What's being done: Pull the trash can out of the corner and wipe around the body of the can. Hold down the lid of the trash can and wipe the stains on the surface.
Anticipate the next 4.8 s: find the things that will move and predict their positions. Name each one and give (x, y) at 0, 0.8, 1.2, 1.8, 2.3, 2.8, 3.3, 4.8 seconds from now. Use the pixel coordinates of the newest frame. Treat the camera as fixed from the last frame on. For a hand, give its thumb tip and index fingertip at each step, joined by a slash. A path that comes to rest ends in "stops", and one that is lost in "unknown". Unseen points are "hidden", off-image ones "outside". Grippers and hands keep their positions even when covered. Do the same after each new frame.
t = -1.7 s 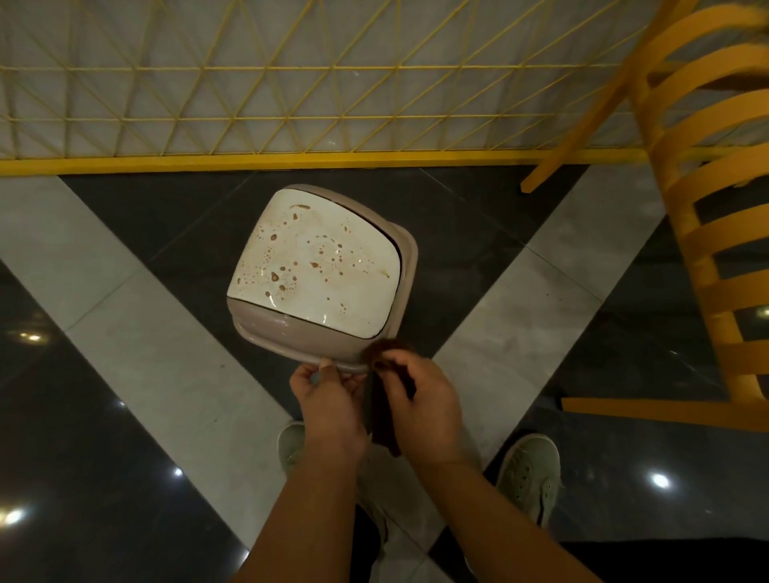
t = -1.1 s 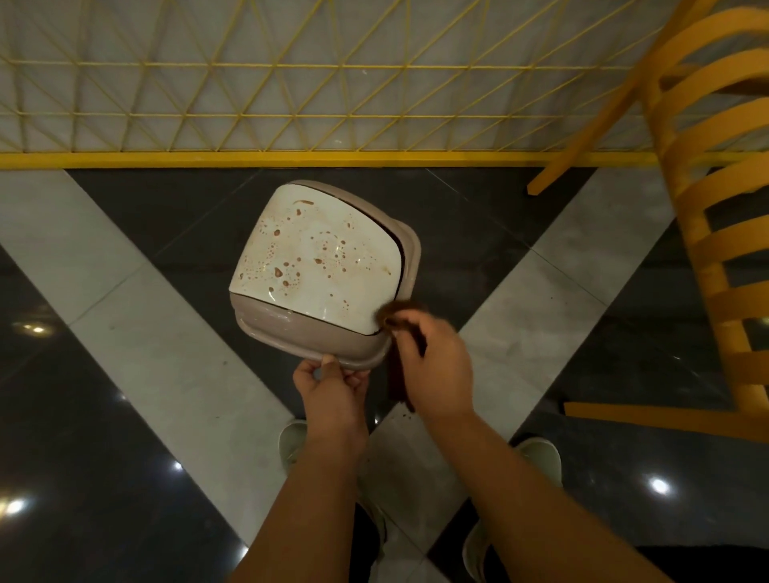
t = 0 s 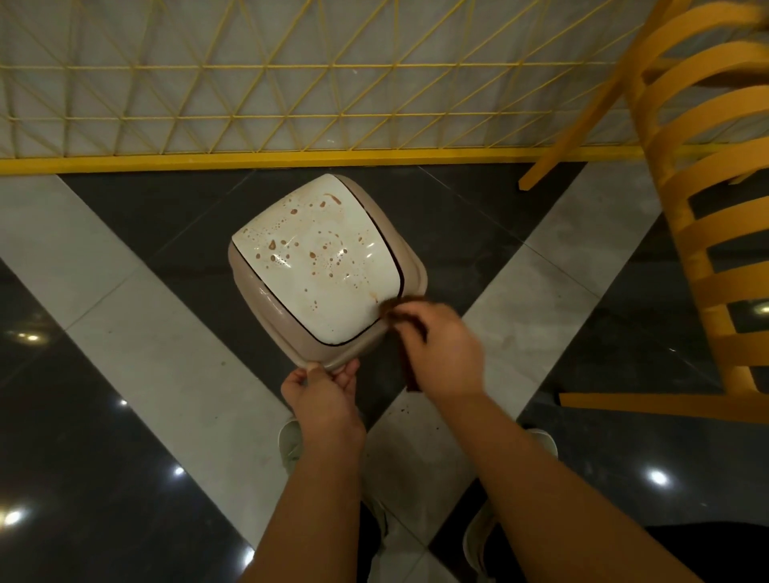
beige trash can with white swing lid: (324, 269) (346, 288) (346, 290) (352, 297) (351, 297) (357, 284) stops
dark brown cloth: (406, 337) (459, 380) (429, 378) (449, 327) (418, 285) (433, 271) (442, 334) (365, 341)
left hand: (321, 364)/(311, 357) (316, 366)/(311, 357) (343, 364)/(316, 361) (311, 297)/(278, 254) (357, 300)/(326, 225) (368, 308)/(335, 219) (368, 299)/(337, 219) (325, 306)/(330, 218)
right hand: (400, 319)/(397, 304) (469, 348)/(467, 334) (426, 357)/(425, 338) (447, 291)/(448, 266) (411, 301)/(406, 275) (420, 256)/(419, 236) (444, 292)/(441, 273) (347, 335)/(341, 319)

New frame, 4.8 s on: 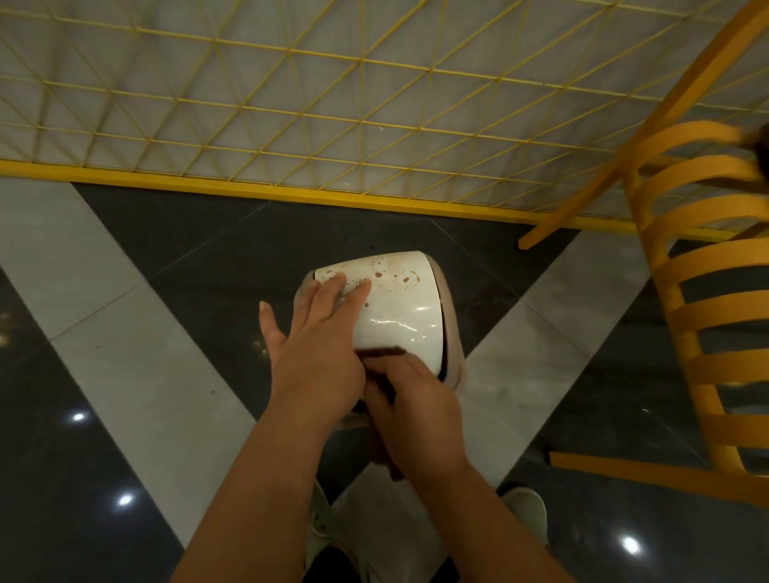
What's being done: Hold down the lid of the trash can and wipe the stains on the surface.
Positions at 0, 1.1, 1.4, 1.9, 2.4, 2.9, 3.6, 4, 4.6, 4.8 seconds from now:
beige trash can with white swing lid: (380, 332) (406, 337) (403, 336) (401, 339) (404, 339) (408, 339) (401, 348) stops
dark brown cloth: (381, 387) (434, 427) (407, 391) (408, 375) (489, 399) (417, 443) (398, 400) (397, 363) (384, 380) (450, 386)
left hand: (345, 348)/(361, 265) (363, 337)/(366, 278) (352, 334)/(364, 280) (351, 330)/(366, 280) (363, 330)/(366, 282) (369, 333)/(367, 277) (346, 352)/(368, 277) stops
right hand: (364, 379)/(359, 362) (427, 399)/(422, 380) (400, 364)/(398, 345) (412, 340)/(410, 321) (505, 357)/(504, 347) (425, 394)/(440, 426) (384, 406)/(384, 374) (386, 351)/(384, 322) (366, 387)/(363, 361) (439, 375)/(430, 351)

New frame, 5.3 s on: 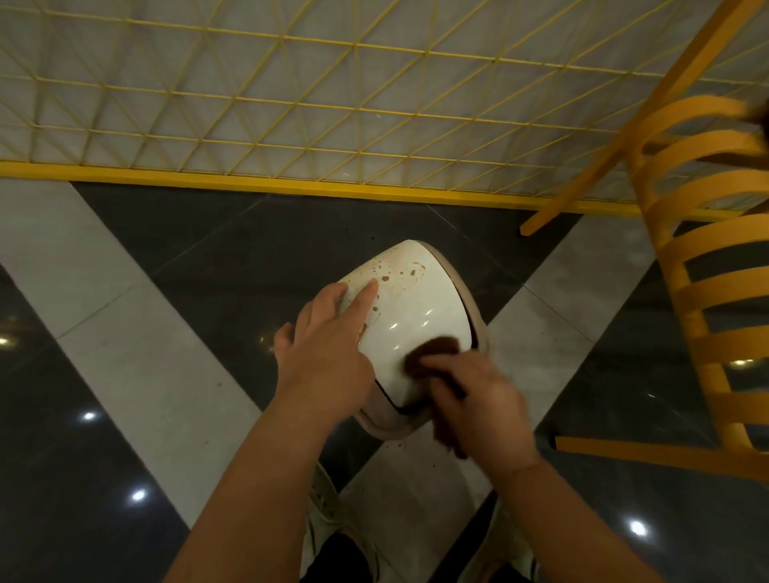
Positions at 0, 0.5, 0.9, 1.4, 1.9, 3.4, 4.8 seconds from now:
beige trash can with white swing lid: (401, 333) (402, 333) (401, 334) (402, 334) (402, 337) (344, 385) (322, 390)
dark brown cloth: (437, 376) (396, 352) (380, 354) (437, 341) (458, 262) (411, 370) (345, 318)
left hand: (359, 348)/(367, 267) (354, 347)/(372, 268) (350, 349)/(371, 268) (369, 347)/(369, 269) (367, 338)/(320, 299) (410, 404)/(318, 280) (378, 411)/(297, 295)
right hand: (427, 375)/(418, 354) (390, 373)/(378, 354) (365, 395)/(356, 369) (429, 307)/(419, 283) (455, 255)/(445, 236) (412, 394)/(398, 371) (350, 339)/(340, 325)

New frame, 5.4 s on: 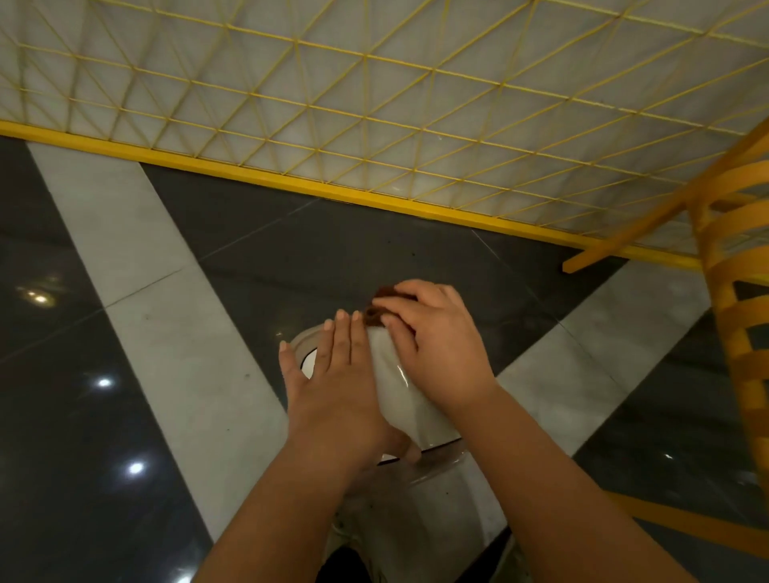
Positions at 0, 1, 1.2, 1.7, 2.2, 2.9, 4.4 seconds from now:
beige trash can with white swing lid: (370, 399) (353, 397) (353, 396) (360, 394) (359, 394) (365, 390) (407, 374)
dark brown cloth: (383, 305) (446, 381) (441, 430) (444, 391) (443, 387) (422, 526) (444, 426)
left hand: (419, 432)/(355, 304) (436, 450)/(380, 309) (436, 450)/(379, 308) (442, 452)/(387, 307) (436, 464)/(387, 308) (455, 426)/(387, 300) (436, 332)/(447, 287)
right hand: (391, 312)/(379, 302) (445, 369)/(443, 344) (441, 408)/(437, 386) (450, 361)/(445, 345) (450, 358)/(443, 342) (432, 471)/(427, 459) (424, 449)/(417, 426)

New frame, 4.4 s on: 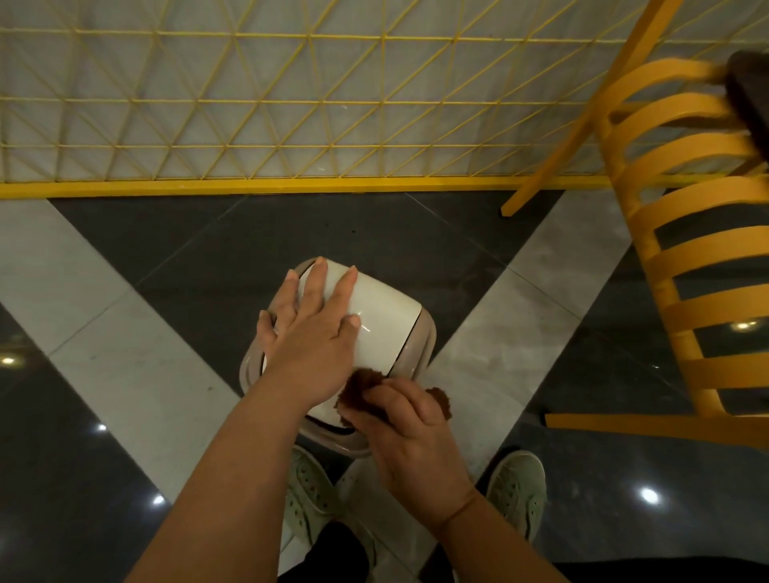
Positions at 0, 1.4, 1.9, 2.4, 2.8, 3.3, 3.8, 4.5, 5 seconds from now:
beige trash can with white swing lid: (340, 352) (386, 344) (389, 343) (386, 341) (373, 354) (373, 354) (376, 358) (387, 354) (389, 358)
dark brown cloth: (375, 394) (349, 311) (431, 349) (423, 420) (392, 408) (340, 338) (337, 312) (342, 317) (381, 277)
left hand: (348, 306)/(352, 259) (294, 276)/(332, 275) (323, 304)/(324, 271) (327, 299)/(311, 257) (383, 359)/(394, 342) (331, 332)/(329, 324) (289, 282)/(284, 250) (367, 302)/(348, 266) (376, 250)/(378, 245)
right hand: (358, 420)/(348, 400) (344, 348)/(338, 311) (438, 369)/(427, 343) (430, 417)/(416, 394) (397, 419)/(376, 382) (372, 338)/(325, 312) (387, 275)/(356, 245) (413, 292)/(401, 257) (412, 293)/(407, 253)

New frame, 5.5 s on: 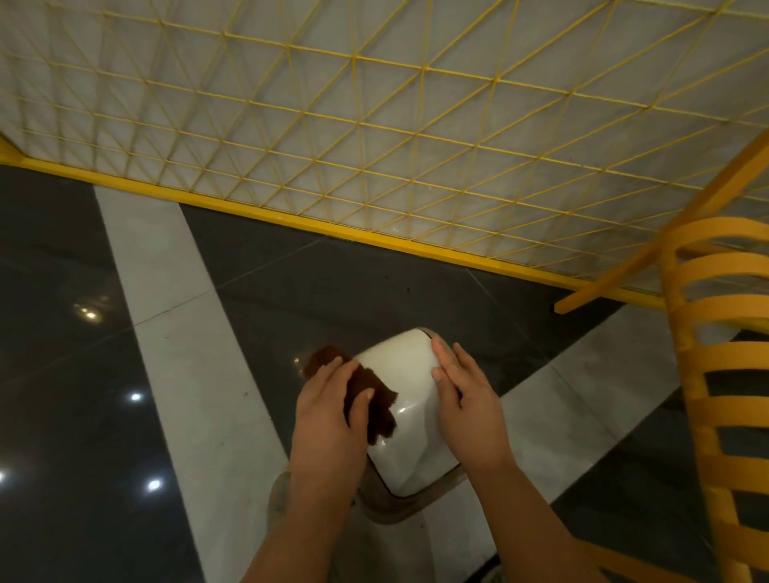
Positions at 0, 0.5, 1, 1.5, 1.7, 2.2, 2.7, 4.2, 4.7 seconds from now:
beige trash can with white swing lid: (399, 420) (393, 415) (396, 417) (405, 413) (403, 413) (396, 411) (394, 410) (404, 408) (419, 392)
dark brown cloth: (358, 391) (381, 421) (372, 412) (372, 445) (399, 482) (441, 401) (454, 406) (472, 432) (492, 449)
left hand: (362, 387)/(351, 357) (409, 440)/(419, 408) (345, 372)/(359, 349) (363, 393)/(347, 352) (364, 398)/(348, 349) (375, 413)/(354, 341) (366, 421)/(352, 339) (360, 390)/(359, 330) (375, 391)/(362, 343)
right hand: (436, 367)/(435, 335) (441, 369)/(437, 332) (353, 453)/(358, 401) (361, 484)/(360, 451) (405, 518)/(395, 484) (441, 429)/(452, 381) (452, 432)/(461, 394) (462, 445)/(482, 410) (486, 437)/(505, 410)

